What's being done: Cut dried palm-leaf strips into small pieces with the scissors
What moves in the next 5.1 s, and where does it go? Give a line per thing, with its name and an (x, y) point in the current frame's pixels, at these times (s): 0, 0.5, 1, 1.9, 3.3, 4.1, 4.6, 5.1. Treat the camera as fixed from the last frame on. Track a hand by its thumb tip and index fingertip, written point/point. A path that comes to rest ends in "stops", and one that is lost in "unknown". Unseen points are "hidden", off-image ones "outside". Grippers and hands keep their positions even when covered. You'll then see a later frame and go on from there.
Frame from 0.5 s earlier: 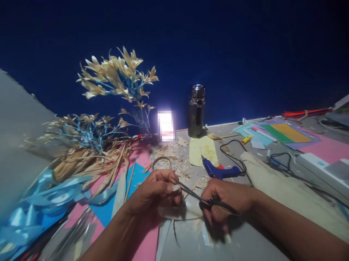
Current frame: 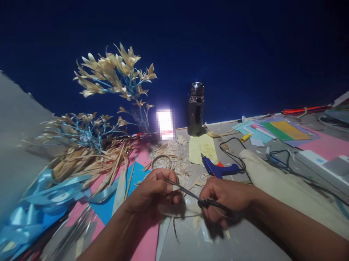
black-handled scissors: (197, 199) (197, 197) (198, 196) (209, 160) (203, 166) (201, 172) (205, 165) (197, 173)
small dried palm-leaf piece: (176, 187) (173, 185) (170, 181) (195, 179) (194, 184) (192, 181) (190, 179) (184, 175)
left hand: (174, 190)/(175, 189) (172, 185)/(171, 184) (170, 182)/(167, 183) (197, 183)/(192, 186) (193, 181)/(190, 184) (194, 182)/(188, 185) (190, 178)/(183, 179) (186, 173)/(180, 179)
right hand: (205, 224)/(213, 222) (204, 224)/(215, 219) (203, 222)/(214, 219) (194, 182)/(198, 173) (190, 185)/(195, 176) (190, 185)/(195, 181) (190, 185)/(195, 176) (188, 192)/(193, 192)

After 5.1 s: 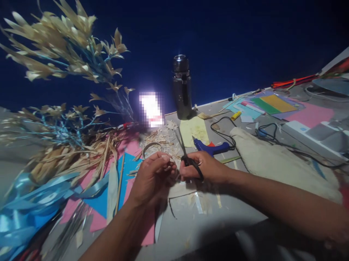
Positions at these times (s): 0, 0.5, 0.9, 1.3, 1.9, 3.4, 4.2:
black-handled scissors: (185, 156) (180, 172) (180, 173) (181, 168) (194, 149) (179, 165) (180, 165)
small dried palm-leaf piece: (172, 160) (164, 156) (164, 157) (166, 155) (177, 159) stops
left hand: (173, 158)/(168, 164) (166, 155)/(162, 161) (166, 156)/(162, 160) (168, 155)/(163, 159) (177, 155)/(172, 158) stops
right hand: (177, 176)/(183, 174) (174, 190)/(186, 190) (174, 191)/(191, 192) (176, 184)/(187, 191) (180, 170)/(184, 163) (171, 183)/(184, 187) (172, 182)/(183, 188)

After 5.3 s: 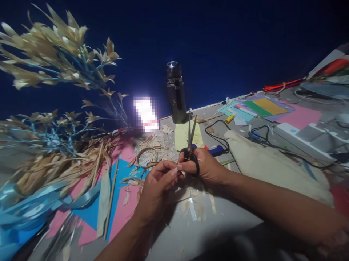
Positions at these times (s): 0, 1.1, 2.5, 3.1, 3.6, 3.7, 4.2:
black-handled scissors: (190, 147) (191, 148) (198, 129) (180, 151) (189, 149) (188, 146) (193, 140)
small dried palm-leaf piece: (178, 167) (175, 172) (159, 122) hidden hidden hidden hidden
left hand: (176, 169)/(176, 171) (172, 175)/(176, 174) (164, 118)/(164, 121) (190, 168)/(188, 170) (153, 197)/(155, 196) (150, 198)/(153, 196) (137, 191)/(138, 194)
right hand: (176, 170)/(181, 162) (177, 170)/(181, 163) (187, 143)/(191, 144) (183, 164)/(186, 154) (177, 161)/(185, 160) (176, 161)/(185, 160) (181, 154)/(186, 152)

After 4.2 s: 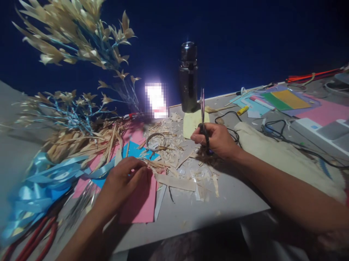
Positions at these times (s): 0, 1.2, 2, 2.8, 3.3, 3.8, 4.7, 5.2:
black-handled scissors: (203, 126) (205, 124) (196, 133) (196, 135) (199, 137) (188, 180) (194, 143) (196, 139)
right hand: (190, 138)/(195, 138) (191, 134)/(195, 135) (183, 150)/(188, 145) (183, 157)/(188, 148) (183, 161)/(188, 152) (185, 165)/(185, 168) (179, 160)/(186, 154) (180, 157)/(187, 150)

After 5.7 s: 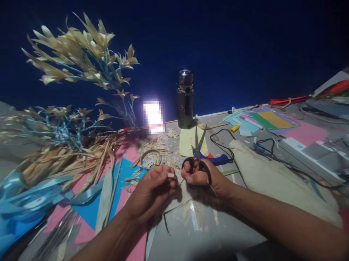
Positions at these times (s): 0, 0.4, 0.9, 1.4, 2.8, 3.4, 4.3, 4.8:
black-handled scissors: (197, 156) (178, 181) (178, 184) (178, 186) (191, 164) (175, 183) stops
short dried palm-leaf strip: (171, 175) (166, 171) (162, 168) (161, 170) (181, 183) (169, 171) stops
left hand: (174, 174)/(172, 177) (165, 169)/(164, 173) (163, 168)/(161, 172) (163, 168)/(160, 170) (182, 187)/(175, 189) (170, 166)/(165, 174) stops
right hand: (183, 183)/(186, 173) (176, 203)/(181, 202) (176, 207)/(186, 205) (176, 207)/(189, 207) (185, 190)/(184, 179) (169, 197)/(174, 208) (170, 194)/(177, 210) (168, 200)/(179, 208)

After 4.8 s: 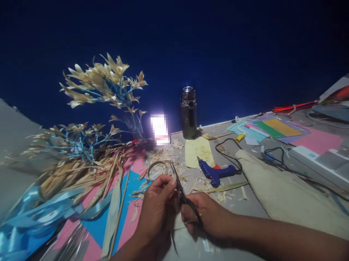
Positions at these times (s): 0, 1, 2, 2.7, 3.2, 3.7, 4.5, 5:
black-handled scissors: (183, 196) (200, 168) (198, 176) (200, 170) (203, 168) (186, 193) (187, 191) (193, 199)
short dried palm-leaf strip: (176, 183) (186, 190) (190, 198) (188, 186) (192, 192) (178, 184) (178, 185) (171, 190)
left hand: (180, 180)/(172, 186) (188, 189)/(182, 194) (191, 201)/(183, 205) (189, 186)/(182, 188) (193, 193)/(188, 197) (179, 181)/(171, 184) (178, 183)/(172, 185) (172, 191)/(170, 191)
right hand: (177, 215)/(188, 225) (186, 192)/(190, 181) (190, 205)/(192, 190) (184, 190)/(191, 182) (187, 189)/(192, 179) (180, 217)/(190, 220) (182, 208)/(196, 220) (201, 231)/(205, 226)

